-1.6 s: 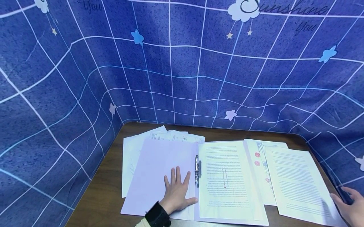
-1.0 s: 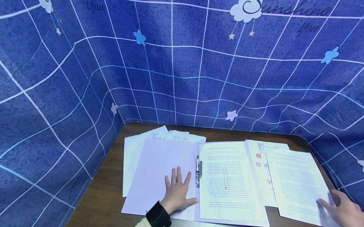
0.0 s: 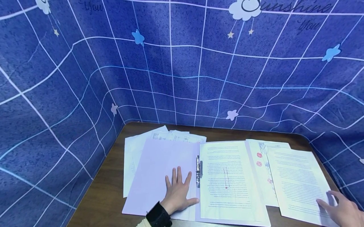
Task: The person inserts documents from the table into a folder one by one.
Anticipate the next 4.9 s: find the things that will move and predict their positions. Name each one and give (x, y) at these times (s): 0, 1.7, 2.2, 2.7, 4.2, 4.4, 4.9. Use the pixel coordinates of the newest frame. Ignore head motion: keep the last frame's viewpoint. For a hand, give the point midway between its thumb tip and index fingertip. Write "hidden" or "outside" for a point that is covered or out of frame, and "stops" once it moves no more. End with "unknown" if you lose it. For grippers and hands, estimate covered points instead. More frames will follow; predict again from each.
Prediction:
white printed text document: (299, 185) (300, 184) (300, 184) hidden (278, 168) (266, 170) (244, 173)
right hand: (325, 201) (331, 199) (332, 197) unknown

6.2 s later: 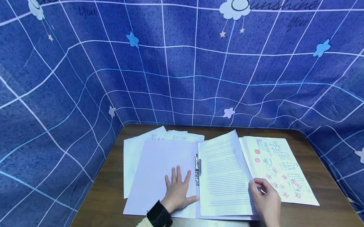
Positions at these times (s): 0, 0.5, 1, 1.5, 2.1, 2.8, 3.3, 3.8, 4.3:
right hand: (249, 181) (248, 181) (249, 181) (248, 186) (247, 187) (250, 184) (258, 176) (255, 173) (250, 168)

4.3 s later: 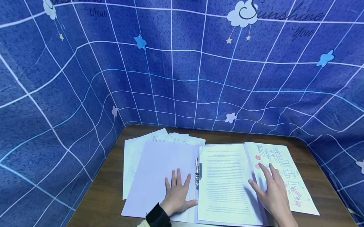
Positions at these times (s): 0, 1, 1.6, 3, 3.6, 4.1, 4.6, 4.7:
right hand: (251, 173) (273, 173) (287, 176) (296, 181) (293, 186) stops

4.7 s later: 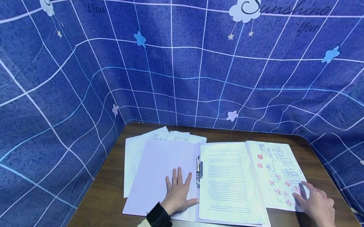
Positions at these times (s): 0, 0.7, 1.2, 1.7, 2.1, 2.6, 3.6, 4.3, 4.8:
technical drawing sheet with red stamps: (279, 174) (280, 174) (280, 175) (282, 178) (282, 178) (288, 174) (305, 162) (304, 159) (289, 158)
right hand: (295, 188) (296, 188) (300, 190) (309, 196) (309, 196) unknown

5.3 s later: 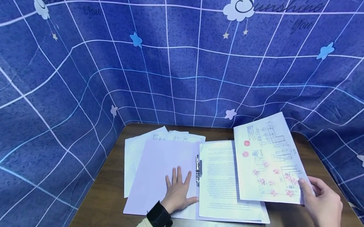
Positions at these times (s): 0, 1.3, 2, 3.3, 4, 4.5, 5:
technical drawing sheet with red stamps: (267, 161) (228, 173) (226, 175) (226, 175) (226, 176) stops
right hand: (301, 179) (254, 184) (250, 187) (249, 190) (250, 190) (250, 190) (240, 186)

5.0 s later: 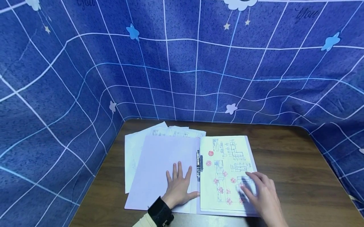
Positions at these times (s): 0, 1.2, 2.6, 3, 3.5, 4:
right hand: (240, 181) (223, 190) stops

